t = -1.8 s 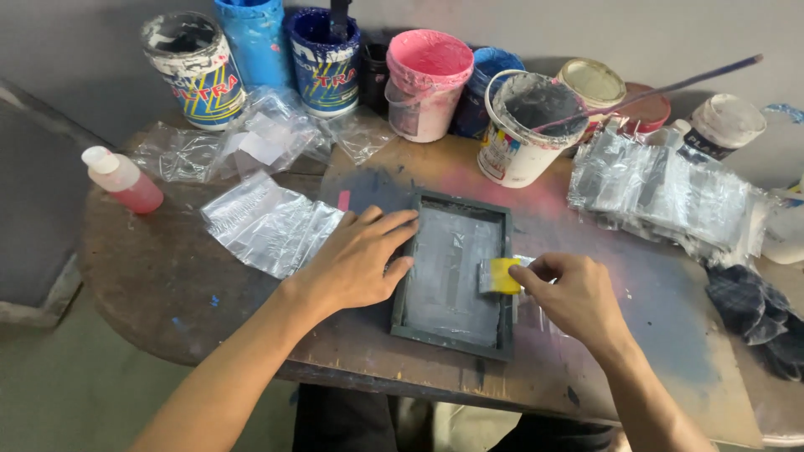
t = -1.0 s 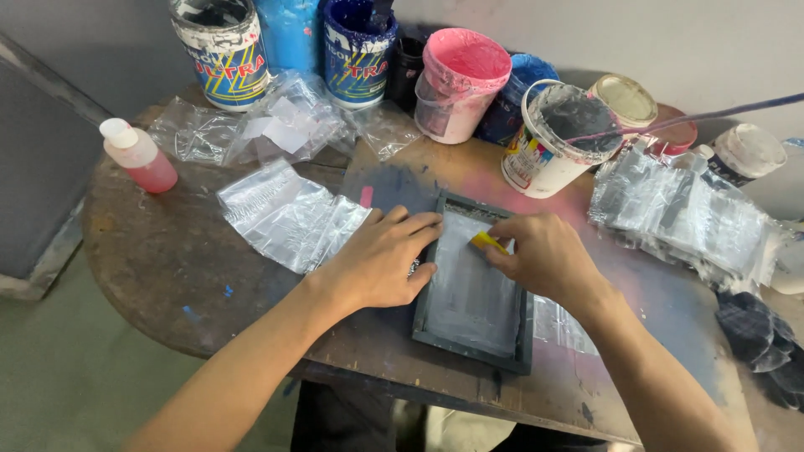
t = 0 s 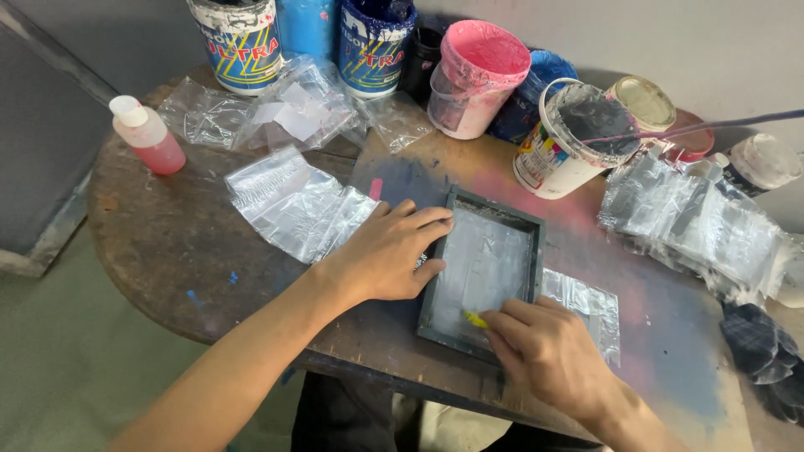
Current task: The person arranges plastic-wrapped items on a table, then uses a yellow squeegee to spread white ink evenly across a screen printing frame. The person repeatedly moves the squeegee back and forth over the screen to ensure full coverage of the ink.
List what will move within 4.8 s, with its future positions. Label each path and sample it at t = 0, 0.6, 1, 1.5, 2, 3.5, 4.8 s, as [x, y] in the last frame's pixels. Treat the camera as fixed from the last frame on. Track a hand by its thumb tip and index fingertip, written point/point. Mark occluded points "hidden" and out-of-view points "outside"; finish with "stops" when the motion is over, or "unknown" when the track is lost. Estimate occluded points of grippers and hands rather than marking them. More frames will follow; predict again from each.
yellow squeegee: [475, 319] [482, 258] [474, 322] [477, 231] [466, 320] [475, 238] [472, 319]
right hand: [488, 329]/[486, 325] [489, 262]/[492, 264] [490, 331]/[483, 325] [488, 234]/[488, 235] [485, 326]/[473, 327] [493, 237]/[492, 249] [487, 328]/[482, 332]

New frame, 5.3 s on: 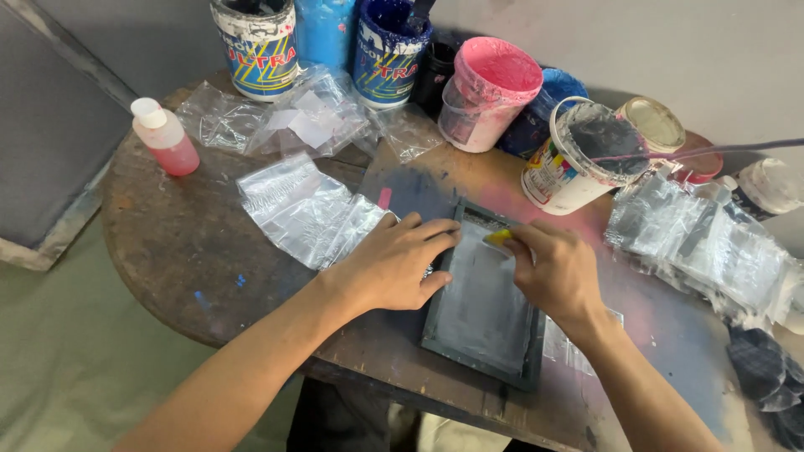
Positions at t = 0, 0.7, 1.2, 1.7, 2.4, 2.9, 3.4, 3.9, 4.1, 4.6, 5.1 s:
yellow squeegee: [498, 239] [468, 337] [490, 242] [472, 342] [474, 301] [507, 326] [544, 319] [595, 328] stops
strip of clear plastic bags: [572, 347] [572, 347] [572, 347] [572, 347] [572, 347] [572, 347] [597, 347] [612, 347] [621, 347] [625, 354] [644, 362]
left hand: [449, 274]/[457, 243] [448, 278]/[455, 235] [447, 277]/[458, 234] [447, 275]/[454, 244] [447, 279]/[455, 236] [445, 279]/[454, 236] [447, 278]/[454, 241] [447, 275]/[457, 235] [451, 275]/[459, 236] [460, 256]/[453, 240] [454, 251]/[448, 235]
right hand: [508, 242]/[510, 237] [502, 341]/[482, 338] [507, 244]/[501, 247] [495, 343]/[478, 348] [502, 305]/[487, 312] [519, 322]/[516, 316] [546, 305]/[541, 292] [644, 327]/[632, 325] [628, 326]/[620, 318] [624, 327]/[612, 326] [627, 326]/[626, 312]

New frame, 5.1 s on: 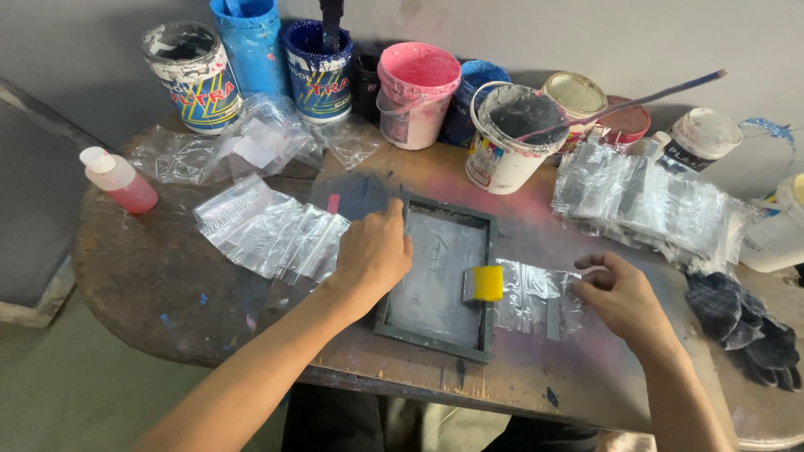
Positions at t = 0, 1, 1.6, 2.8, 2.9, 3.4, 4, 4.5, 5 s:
dark screen printing frame: [438, 276] [442, 270] [405, 252] [442, 268] stops
strip of clear plastic bags: [538, 299] [549, 306] [554, 301] [579, 296] stops
left hand: [403, 239]/[394, 225] [399, 227]/[394, 225] [365, 209]/[362, 188] [404, 223]/[399, 206] [405, 223]/[400, 207] [405, 228]/[399, 211] [403, 230]/[399, 214] [400, 232]/[398, 217] [403, 234]/[401, 224]
right hand: [576, 283]/[575, 271] [585, 287]/[592, 279] [625, 292]/[625, 273] [538, 285]/[535, 277] [530, 284]/[527, 278] [510, 284]/[505, 280] [510, 281]/[505, 278] [509, 283]/[503, 278] [513, 275]/[511, 279]

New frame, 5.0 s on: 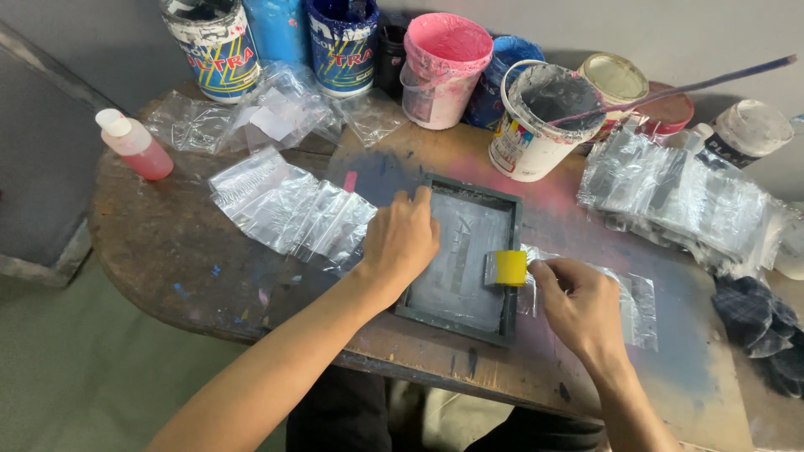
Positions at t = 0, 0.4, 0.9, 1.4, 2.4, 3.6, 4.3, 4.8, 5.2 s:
yellow squeegee: [507, 267] [500, 252] [474, 219] [453, 282] [450, 281] [453, 299] [452, 279] [469, 217] [451, 259]
right hand: [534, 267]/[531, 271] [505, 242]/[516, 254] [476, 223]/[480, 212] [453, 285]/[475, 297] [462, 281]/[461, 286] [472, 301]/[460, 305] [468, 282]/[475, 295] [476, 219]/[477, 218] [461, 261]/[466, 269]

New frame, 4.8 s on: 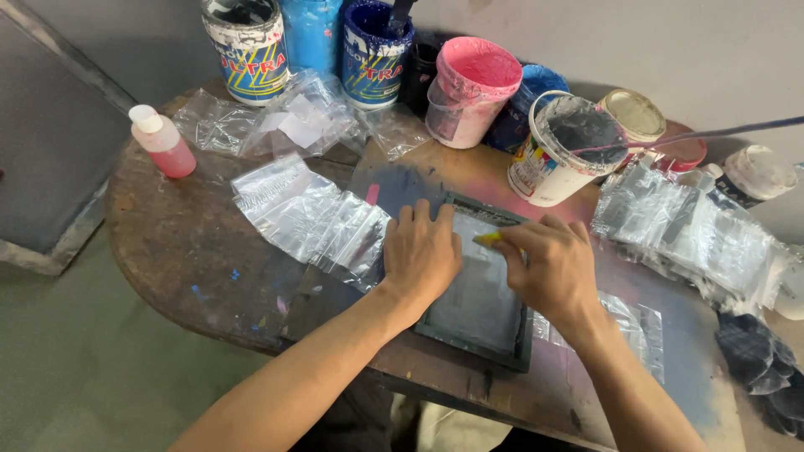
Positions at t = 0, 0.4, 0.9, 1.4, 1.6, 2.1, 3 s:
yellow squeegee: [487, 239] [468, 279] [489, 263] [469, 286] [462, 327] [484, 233] [485, 223]
right hand: [496, 241]/[497, 241] [479, 282]/[484, 290] [497, 263]/[500, 265] [480, 287]/[475, 298] [479, 332]/[469, 339] [495, 236]/[495, 236] [496, 225]/[493, 228]

